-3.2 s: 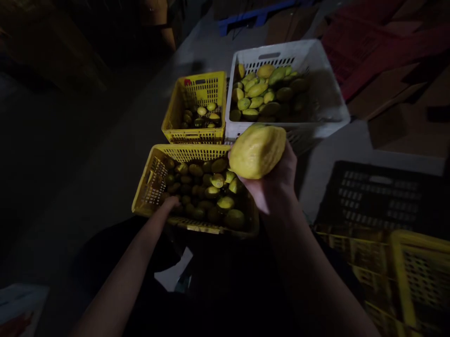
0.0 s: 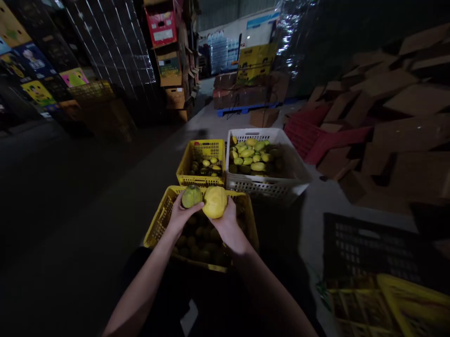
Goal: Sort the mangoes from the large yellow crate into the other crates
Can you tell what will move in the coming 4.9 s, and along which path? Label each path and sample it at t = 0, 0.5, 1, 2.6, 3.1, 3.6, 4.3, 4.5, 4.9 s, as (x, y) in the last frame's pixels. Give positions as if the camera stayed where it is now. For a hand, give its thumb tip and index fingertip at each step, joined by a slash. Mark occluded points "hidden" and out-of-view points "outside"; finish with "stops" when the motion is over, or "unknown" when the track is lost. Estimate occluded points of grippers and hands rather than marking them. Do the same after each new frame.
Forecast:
large yellow mango: (215, 202) (221, 199) (218, 202) (219, 201) (217, 198) (217, 198) (215, 187) stops
small dark green mango: (191, 197) (200, 190) (200, 195) (187, 196) (189, 194) (190, 192) (187, 185) stops
left hand: (205, 203)/(195, 192) (197, 180)/(200, 186) (199, 183)/(199, 187) (182, 188)/(187, 184) (183, 186)/(192, 183) (184, 185)/(190, 183) (200, 191)/(181, 177) stops
right hand: (223, 191)/(220, 190) (226, 185)/(222, 185) (224, 191)/(220, 192) (222, 192)/(224, 192) (225, 188)/(219, 185) (225, 188)/(217, 189) (201, 193)/(223, 179) stops

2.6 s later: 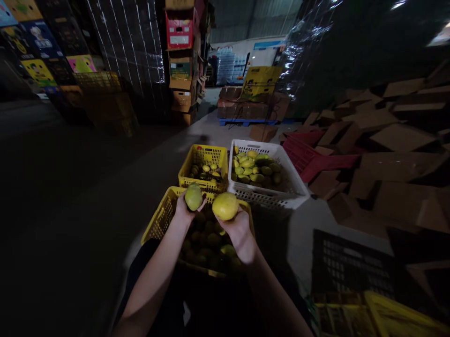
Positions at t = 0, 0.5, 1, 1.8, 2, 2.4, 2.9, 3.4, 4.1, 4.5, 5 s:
large yellow mango: (226, 206) (225, 202) (223, 203) (227, 191) (227, 191) (227, 191) (230, 195) (225, 200) (226, 199) (229, 199) (223, 202)
small dark green mango: (193, 198) (195, 195) (196, 194) (199, 186) (199, 186) (200, 186) (194, 189) (190, 190) (194, 191) (193, 191) (189, 191)
left hand: (189, 189)/(194, 185) (191, 186)/(199, 185) (191, 186)/(197, 185) (212, 194)/(194, 177) (211, 194)/(195, 177) (212, 194)/(195, 177) (190, 180)/(201, 184) (186, 181)/(197, 182) (190, 184)/(203, 182) (187, 184)/(195, 180) (183, 185)/(190, 180)
right hand: (230, 197)/(232, 198) (234, 193)/(228, 191) (232, 194)/(224, 193) (212, 196)/(234, 184) (212, 197)/(235, 184) (212, 196)/(236, 183) (239, 184)/(226, 185) (234, 188)/(227, 188) (235, 187)/(229, 187) (237, 190)/(232, 188) (229, 190)/(226, 191)

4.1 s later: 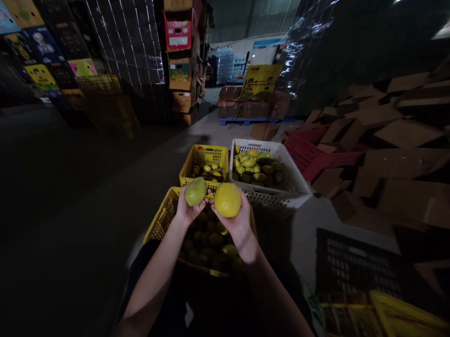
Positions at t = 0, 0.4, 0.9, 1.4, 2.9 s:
small dark green mango: (195, 192) (194, 192) (190, 191) (189, 194) (181, 198)
left hand: (191, 184)/(204, 183) (188, 185)/(196, 181) (184, 186)/(191, 180) (184, 187)/(192, 181) (177, 183)/(186, 186)
right hand: (236, 187)/(230, 187) (238, 189)/(232, 188) (230, 190)/(227, 191) (229, 189)/(223, 189) (232, 186)/(217, 188)

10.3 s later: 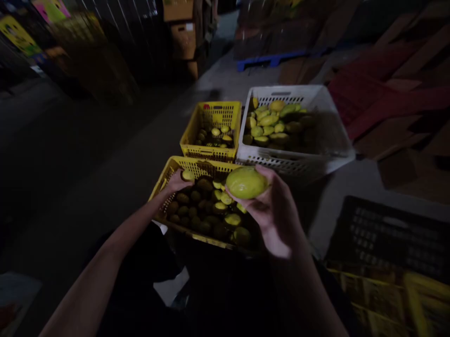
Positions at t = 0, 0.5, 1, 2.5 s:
large yellow-green mango: (247, 183) (223, 190) (223, 198) (206, 173)
small light green mango: (188, 175) (196, 182) hidden (179, 174)
left hand: (192, 184)/(185, 174) (190, 185)/(197, 171) unknown
right hand: (256, 171)/(254, 168) (222, 173)/(227, 169) (244, 188)/(227, 181) (225, 149)/(215, 151)

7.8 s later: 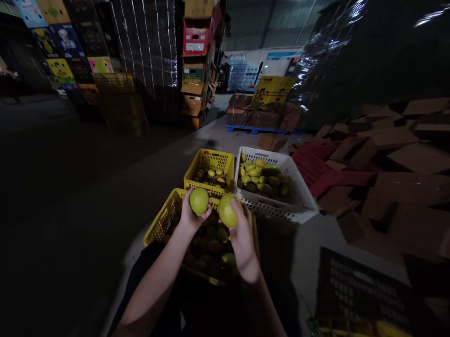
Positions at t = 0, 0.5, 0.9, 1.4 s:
large yellow-green mango: (222, 212) (231, 213) (228, 211) (225, 208)

